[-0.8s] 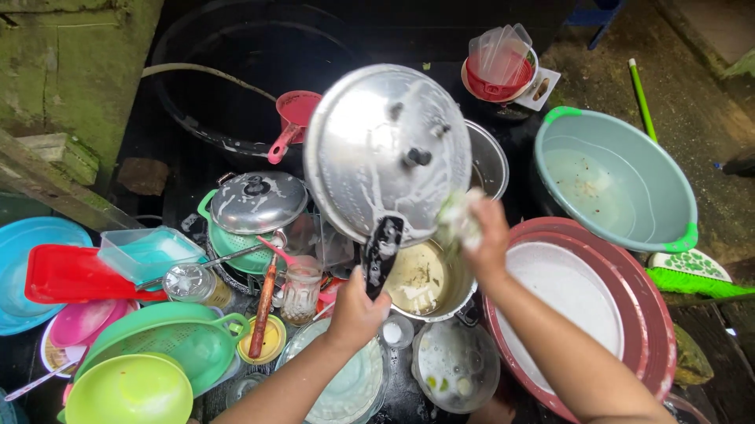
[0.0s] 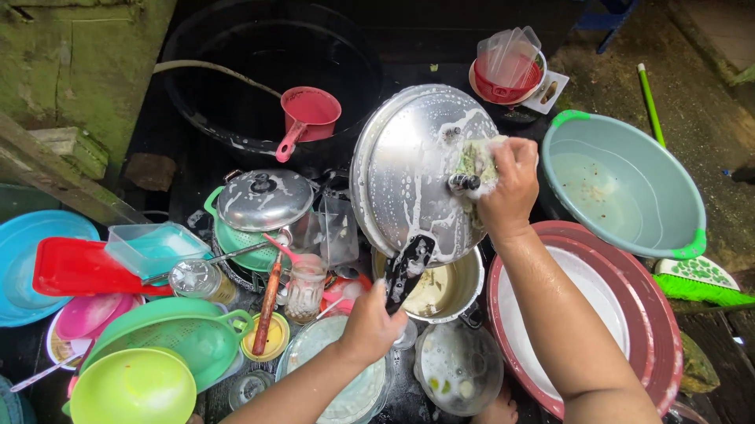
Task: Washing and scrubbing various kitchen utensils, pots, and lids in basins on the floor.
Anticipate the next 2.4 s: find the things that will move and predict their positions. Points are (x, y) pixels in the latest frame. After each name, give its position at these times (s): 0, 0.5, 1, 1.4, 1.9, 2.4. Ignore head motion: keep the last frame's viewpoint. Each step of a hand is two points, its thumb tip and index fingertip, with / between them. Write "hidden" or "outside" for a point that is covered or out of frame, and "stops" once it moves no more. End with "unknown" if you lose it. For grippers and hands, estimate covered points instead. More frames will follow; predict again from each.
silver pressure cooker lid with black handle: (425, 174) (400, 155) (425, 171) (402, 166) (406, 159) (413, 166)
soapy green scrubbing cloth: (478, 168) (440, 246) (514, 151) (422, 241) (401, 227) (391, 201)
left hand: (404, 307)/(394, 292) (395, 294)/(388, 280) (406, 306)/(396, 293) (401, 299)/(396, 280) (393, 301)/(388, 281) (394, 306)/(386, 291)
right hand: (479, 163)/(489, 148) (421, 270)/(424, 253) (519, 135)/(523, 127) (417, 253)/(421, 230) (393, 249)/(394, 226) (369, 225)/(380, 203)

